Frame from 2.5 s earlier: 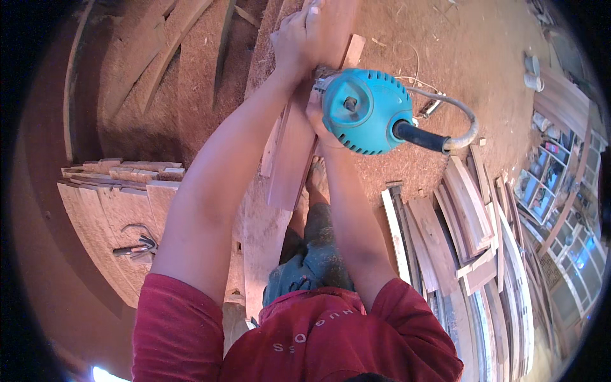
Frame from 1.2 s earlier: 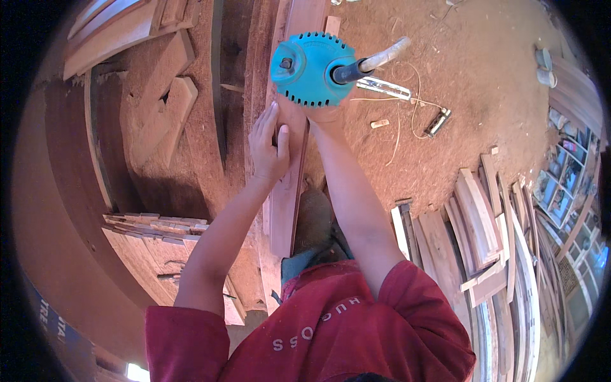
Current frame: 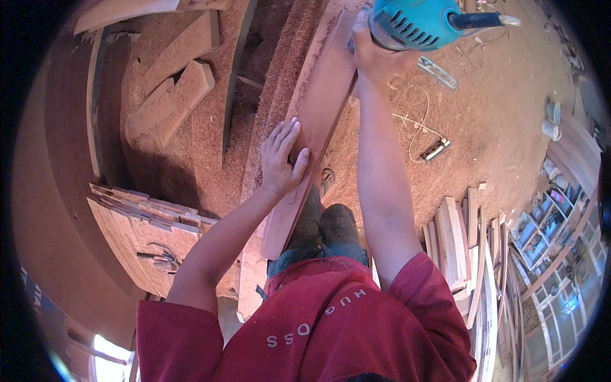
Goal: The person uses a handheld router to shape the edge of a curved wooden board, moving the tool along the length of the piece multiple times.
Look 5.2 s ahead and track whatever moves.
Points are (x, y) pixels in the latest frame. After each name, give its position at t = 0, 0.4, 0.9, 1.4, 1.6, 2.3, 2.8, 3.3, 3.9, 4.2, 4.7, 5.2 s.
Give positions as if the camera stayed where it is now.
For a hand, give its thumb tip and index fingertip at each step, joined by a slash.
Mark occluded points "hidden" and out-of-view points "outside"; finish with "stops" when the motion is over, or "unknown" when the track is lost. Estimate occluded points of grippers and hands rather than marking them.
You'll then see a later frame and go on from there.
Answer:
teal handheld router: (401, 25) (407, 17) (416, 10) (435, 210) (427, 240) (431, 263) (425, 261) (400, 270) (387, 274) (381, 280) (376, 280) (344, 268)
long curved wooden board: (318, 110) (321, 108) (322, 105) (312, 121) (294, 137) (254, 313) (239, 251) (289, 180) (285, 192) (279, 196) (295, 199) (301, 169)
left hand: (305, 150)/(298, 124) (306, 152)/(298, 125) (306, 148)/(298, 121) (316, 163)/(289, 122) (294, 179)/(279, 130) (267, 322)/(236, 310) (231, 275)/(221, 244) (297, 163)/(282, 135) (307, 173)/(290, 156) (286, 177)/(264, 151) (313, 196)/(293, 165) (307, 146)/(295, 118)
right hand: (350, 19)/(421, 18) (360, 6)/(420, 2) outside (444, 204)/(438, 200) (435, 234)/(432, 231) (442, 262)/(438, 250) (430, 259)/(427, 249) (407, 268)/(404, 260) (390, 272)/(389, 265) (382, 278)/(383, 270) (370, 278)/(375, 274) (320, 265)/(339, 260)

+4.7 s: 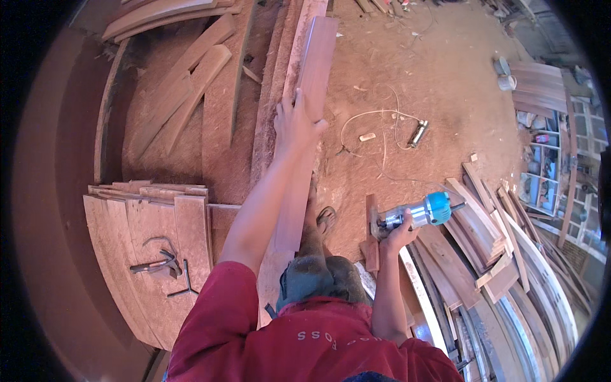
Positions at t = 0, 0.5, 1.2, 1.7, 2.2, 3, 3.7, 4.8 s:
teal handheld router: (416, 214) (377, 188) (322, 161) (319, 196) (330, 142) (339, 56) (340, 24) outside
long curved wooden board: (305, 129) (304, 112) (308, 103) (303, 117) (304, 113) (302, 109) (303, 107) (306, 97)
left hand: (321, 122)/(298, 91) (305, 84)/(292, 68) (298, 79)/(294, 66) (294, 82)/(291, 70) (291, 79)/(293, 69) (294, 80)/(293, 71) (298, 85)/(293, 71) (298, 88)/(291, 74)
right hand: (409, 211)/(412, 209) (350, 191)/(367, 185) (292, 169)/(324, 157) (318, 183)/(314, 170) (302, 140)/(315, 128) (309, 60)/(347, 50) (313, 28)/(350, 19) outside

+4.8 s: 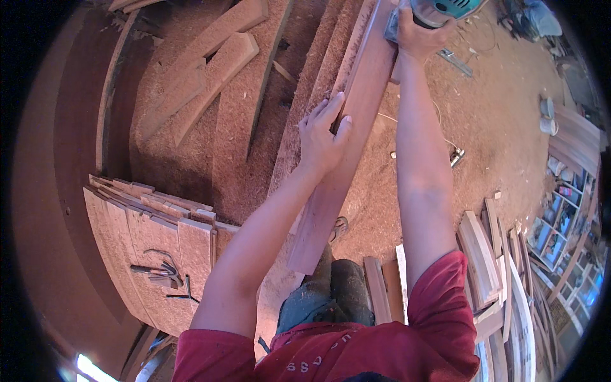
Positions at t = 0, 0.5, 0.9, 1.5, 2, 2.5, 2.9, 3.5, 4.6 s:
teal handheld router: (432, 11) (432, 1) outside (336, 254) (361, 224) (398, 135) (421, 70) (419, 100) (385, 195)
long curved wooden board: (353, 134) (353, 128) (358, 129) (336, 158) (345, 160) (342, 155) (346, 149) (336, 171) (328, 180)
left hand: (345, 119)/(339, 96) (347, 121)/(341, 97) (348, 120)/(343, 97) (331, 103)/(335, 88) (339, 104)/(344, 90) (338, 106)/(341, 89) (338, 109)/(340, 91) (340, 104)/(341, 88) (349, 104)/(338, 82)
right hand: (405, 3)/(444, 4) outside/(457, 2) outside (327, 208)/(356, 193) (332, 192)/(357, 177) (355, 124)/(401, 118) (375, 67)/(433, 65) (371, 104)/(420, 94) (330, 189)/(357, 179)

